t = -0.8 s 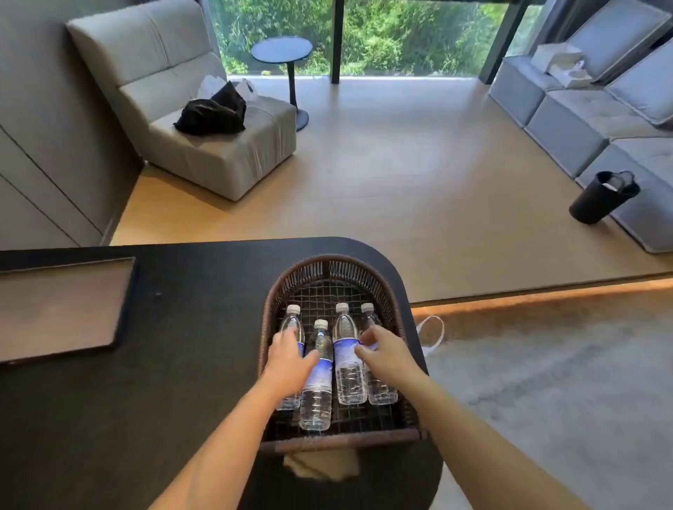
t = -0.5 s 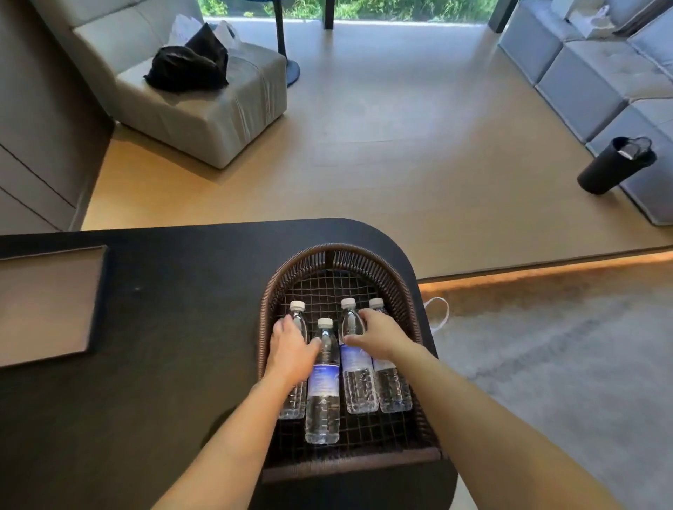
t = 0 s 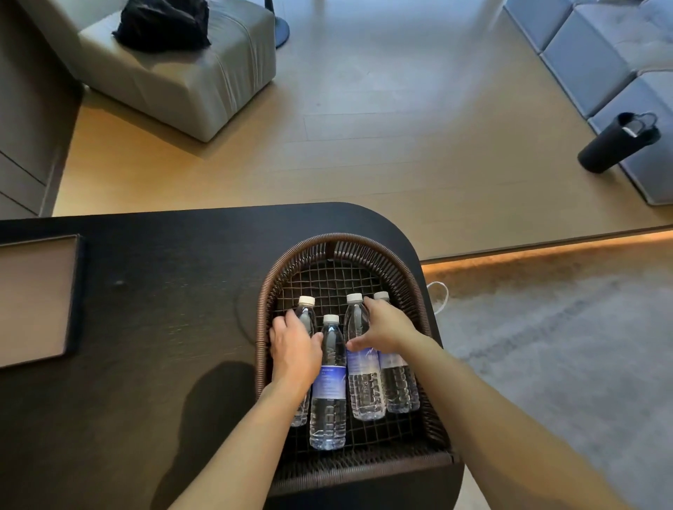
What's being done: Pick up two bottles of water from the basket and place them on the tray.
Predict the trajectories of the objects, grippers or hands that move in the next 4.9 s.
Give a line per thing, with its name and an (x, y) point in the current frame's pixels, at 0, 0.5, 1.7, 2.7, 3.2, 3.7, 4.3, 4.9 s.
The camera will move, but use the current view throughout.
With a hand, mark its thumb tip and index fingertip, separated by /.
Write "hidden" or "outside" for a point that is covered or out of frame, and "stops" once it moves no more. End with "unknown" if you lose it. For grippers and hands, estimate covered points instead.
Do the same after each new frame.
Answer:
water bottle with blue label: (302, 360) (310, 383) outside outside outside outside outside outside
water bottle with blue label: (363, 360) (372, 377) outside outside outside outside outside outside
left hand: (318, 332)/(291, 310) (331, 379)/(310, 331) outside outside outside outside outside outside
right hand: (344, 348)/(359, 310) (360, 380)/(378, 328) outside outside outside outside outside outside

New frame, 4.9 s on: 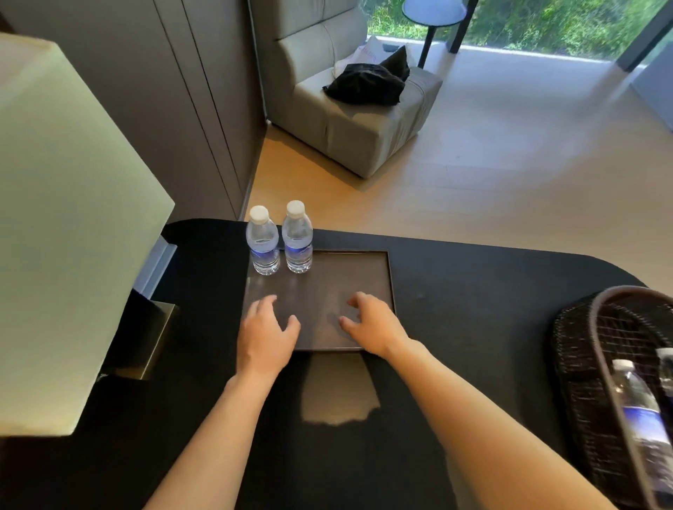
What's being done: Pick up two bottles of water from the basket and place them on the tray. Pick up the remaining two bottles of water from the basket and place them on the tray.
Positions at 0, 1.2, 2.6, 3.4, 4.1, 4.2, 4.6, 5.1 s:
water bottle with blue label: (644, 423) (644, 423) outside outside outside outside (269, 371) (255, 284)
water bottle with blue label: (667, 373) (667, 373) (654, 415) outside (504, 469) (459, 445) (345, 341) (312, 286)
left hand: (294, 314)/(273, 295) outside outside/(672, 383) outside outside outside (293, 378)/(261, 336) (273, 290)/(248, 257)
right hand: (339, 318)/(350, 299) outside outside outside outside outside (323, 381)/(354, 335) (285, 294)/(309, 263)

